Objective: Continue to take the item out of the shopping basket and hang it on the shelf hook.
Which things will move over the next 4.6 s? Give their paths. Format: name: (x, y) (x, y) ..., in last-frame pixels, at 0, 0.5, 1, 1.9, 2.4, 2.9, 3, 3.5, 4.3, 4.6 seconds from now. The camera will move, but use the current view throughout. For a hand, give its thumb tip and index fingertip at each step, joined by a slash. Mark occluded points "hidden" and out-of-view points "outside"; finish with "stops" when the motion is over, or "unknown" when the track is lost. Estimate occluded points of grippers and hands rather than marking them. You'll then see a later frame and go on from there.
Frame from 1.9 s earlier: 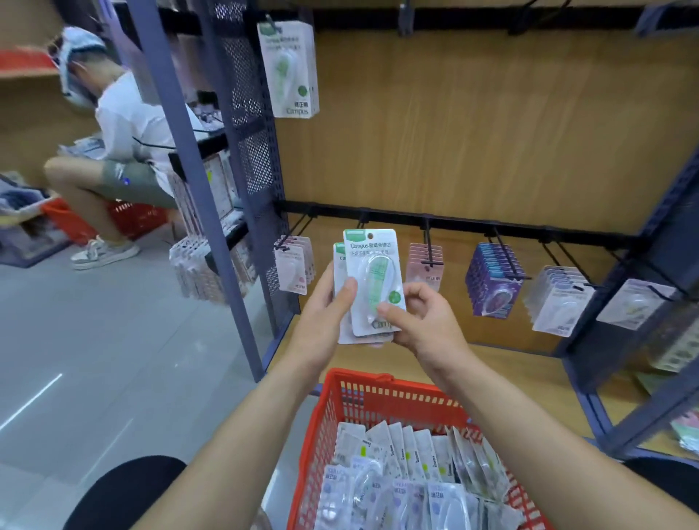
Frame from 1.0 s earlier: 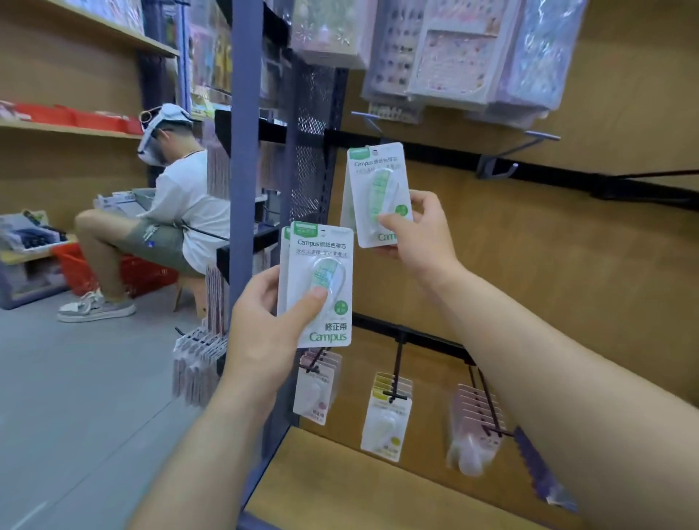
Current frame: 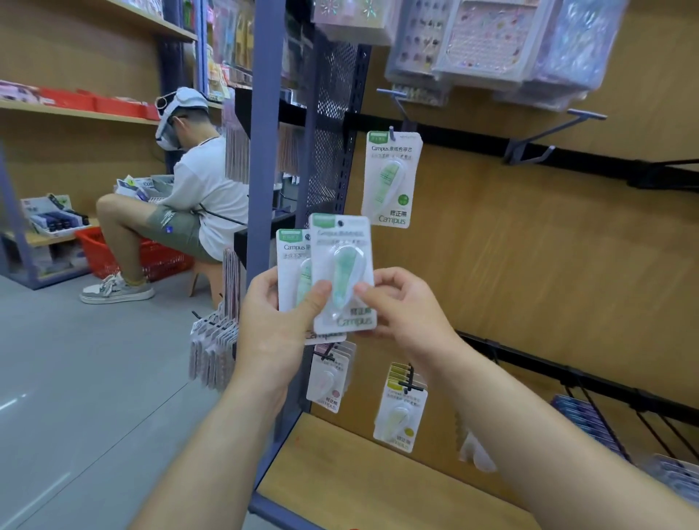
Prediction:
green correction tape pack: (342, 273) (388, 170) (390, 177) (438, 186) (438, 186) (438, 186) (438, 186) hidden hidden hidden
green correction tape pack: (296, 280) (303, 280) (316, 277) (385, 166) (383, 171) (396, 176) (396, 176) hidden hidden hidden
left hand: (328, 284)/(300, 265) (305, 284)/(289, 262) (314, 277)/(296, 256) (371, 158)/(381, 152) (366, 157)/(364, 134) (394, 243)/(380, 211) (408, 306)/(396, 276) outside outside outside
right hand: (356, 285)/(361, 287) (400, 180)/(409, 180) (396, 186)/(411, 192) (461, 296)/(472, 285) (463, 312)/(473, 302) (471, 345)/(480, 330) (484, 363)/(494, 348) outside outside outside

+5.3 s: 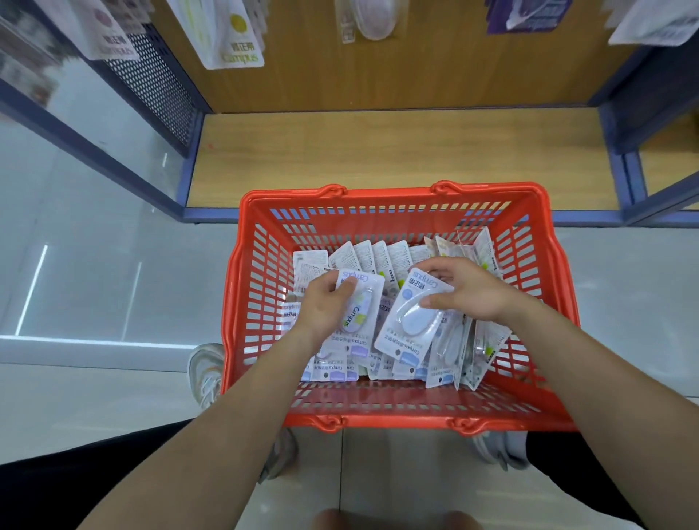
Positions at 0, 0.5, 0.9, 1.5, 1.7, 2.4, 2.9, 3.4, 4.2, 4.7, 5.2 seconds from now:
blue correction tape pack: (414, 317) (334, 302) (316, 307) (317, 306) (317, 304) (354, 265) (361, 274) (365, 280) (394, 292) (400, 289) (389, 292)
purple correction tape pack: (355, 308) hidden hidden hidden hidden hidden (382, 266) (384, 245) (393, 270) (390, 275) (380, 275)
purple correction tape pack: (381, 339) (381, 339) (377, 334) (379, 327) (377, 316) (395, 266) (396, 247) (406, 265) (407, 249) (406, 254) (403, 256)
left hand: (353, 276)/(348, 298) (341, 291)/(329, 279) (320, 296)/(312, 284) (321, 295)/(316, 283) (324, 293)/(318, 281) (360, 266)/(352, 248) (370, 272)/(358, 239) (365, 269)/(353, 256) (399, 298)/(378, 263) (408, 307)/(390, 259) (385, 299)/(356, 276)
right hand: (419, 304)/(412, 277) (395, 277)/(393, 270) (380, 324)/(376, 292) (389, 302)/(386, 295) (392, 289)/(390, 281) (402, 248)/(406, 241) (396, 262)/(391, 236) (409, 257)/(405, 247) (408, 290)/(408, 232) (413, 300)/(402, 233) (405, 299)/(407, 235)

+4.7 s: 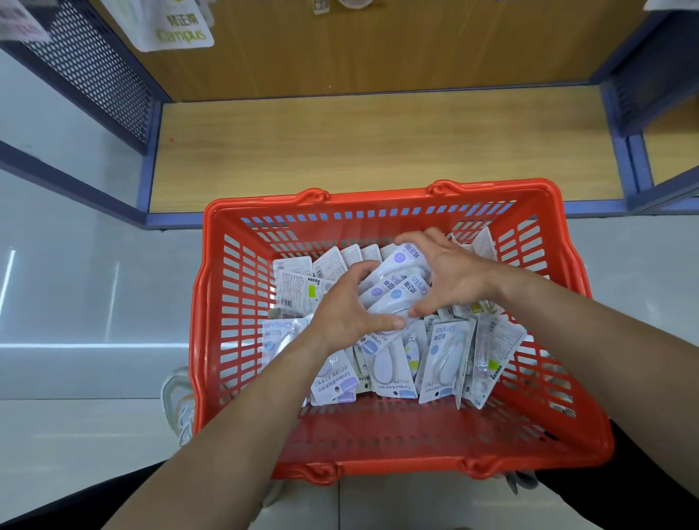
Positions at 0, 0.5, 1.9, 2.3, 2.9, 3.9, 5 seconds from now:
blue correction tape pack: (395, 306) (383, 308) (390, 283) (372, 266) (373, 236) (478, 64) outside
purple correction tape pack: (400, 262) (396, 265) (405, 252) (402, 246) hidden (283, 397) outside
left hand: (405, 325)/(382, 269) (378, 315)/(345, 288) (396, 287)/(358, 245) (382, 259)/(353, 245) (400, 204)/(370, 185) unknown
right hand: (409, 314)/(394, 238) (401, 315)/(399, 240) (395, 312)/(406, 261) (375, 290)/(390, 256) (391, 259)/(386, 232) (478, 103)/(481, 34) outside

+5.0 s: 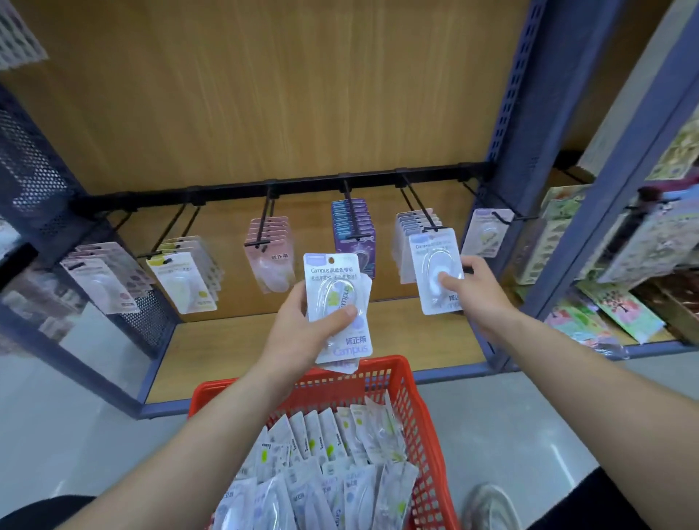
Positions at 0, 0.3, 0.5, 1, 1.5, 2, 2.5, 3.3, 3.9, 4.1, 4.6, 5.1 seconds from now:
blue correction tape pack: (438, 271) (438, 270) (436, 266) (421, 257) stops
purple correction tape pack: (337, 306) (355, 288) (363, 291) (351, 291) (361, 302) (453, 276) (523, 261) (551, 219) (551, 219) (551, 219) hidden hidden
purple correction tape pack: (365, 295) (374, 290) (381, 293) (372, 289) (365, 300) (357, 311) (409, 307) (422, 303) (498, 261) (502, 259) (496, 249) hidden
purple correction tape pack: hidden hidden hidden hidden hidden (395, 291) (453, 289) (450, 288) (447, 288) (454, 283) (470, 275) (515, 253)
left hand: (352, 313)/(338, 287) (362, 307)/(347, 285) (369, 311)/(352, 287) (361, 304)/(346, 283) (373, 313)/(347, 280) (371, 306)/(356, 277) (420, 305)/(413, 277) (443, 307)/(411, 271) (429, 290)/(422, 264) (437, 287)/(429, 262) (451, 285)/(445, 264) (502, 255)/(493, 240)
right hand: (441, 270)/(447, 261) (442, 270)/(447, 260) (442, 266)/(447, 255) (414, 276)/(429, 269) (363, 296)/(372, 308) (454, 273)/(453, 275) (526, 255)/(524, 258) (444, 280)/(441, 291) (515, 251)/(516, 253) (520, 249)/(521, 247) (514, 245)/(516, 234) (527, 276)/(530, 272)

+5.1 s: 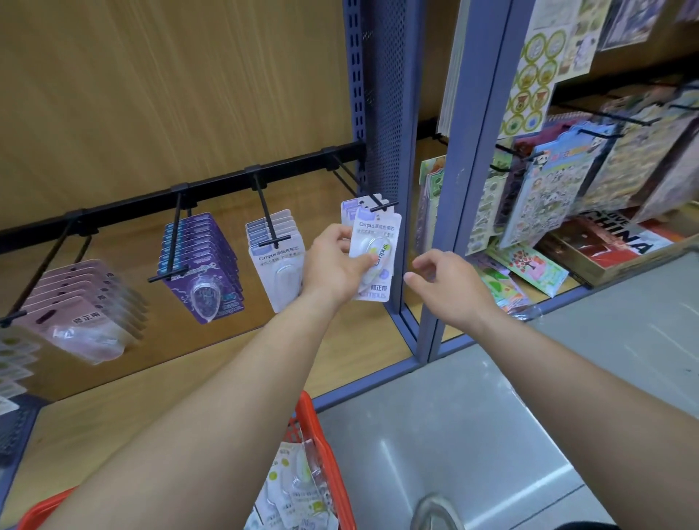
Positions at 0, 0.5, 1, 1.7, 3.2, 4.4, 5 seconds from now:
purple correction tape pack: (372, 255) (369, 244) (375, 240) stops
blue correction tape pack: hidden hidden outside outside outside outside (209, 502)
left hand: (373, 253)/(361, 237) (373, 261)/(349, 245) (224, 484)/(222, 460) outside outside outside outside
right hand: (407, 272)/(412, 265) (383, 289)/(390, 283) (295, 411)/(311, 392) outside/(256, 526) outside/(217, 517) outside/(229, 492) (216, 520)/(232, 495)

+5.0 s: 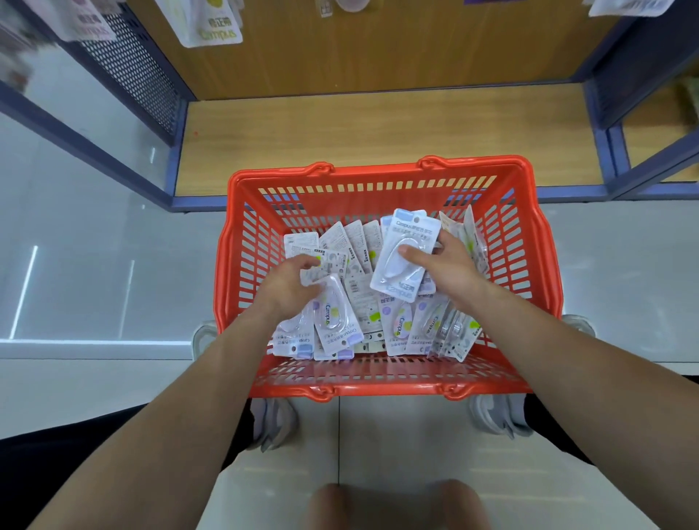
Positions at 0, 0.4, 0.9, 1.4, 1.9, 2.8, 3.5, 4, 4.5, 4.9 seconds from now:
blue correction tape pack: (405, 255) (395, 264) (398, 266) (428, 202) (530, 268) (499, 137) (589, 96) outside outside outside
blue correction tape pack: (389, 232) (417, 286) (418, 289) (375, 165) (426, 147) (403, 104) (397, 137) (572, 34) (578, 10) (582, 14)
blue correction tape pack: (293, 333) (299, 331) (300, 322) (260, 227) hidden (322, 68) outside outside outside outside
left hand: (323, 286)/(316, 263) (316, 316)/(314, 276) (310, 317)/(305, 281) (264, 194)/(240, 187) (340, 177)/(286, 154) (370, 127)/(334, 93) (367, 74)/(325, 18) outside outside outside
right hand: (399, 247)/(408, 235) (392, 253)/(395, 243) (392, 253)/(394, 242) (414, 183)/(399, 173) (500, 184)/(455, 161) (499, 129)/(457, 112) (544, 94)/(514, 59) outside outside outside

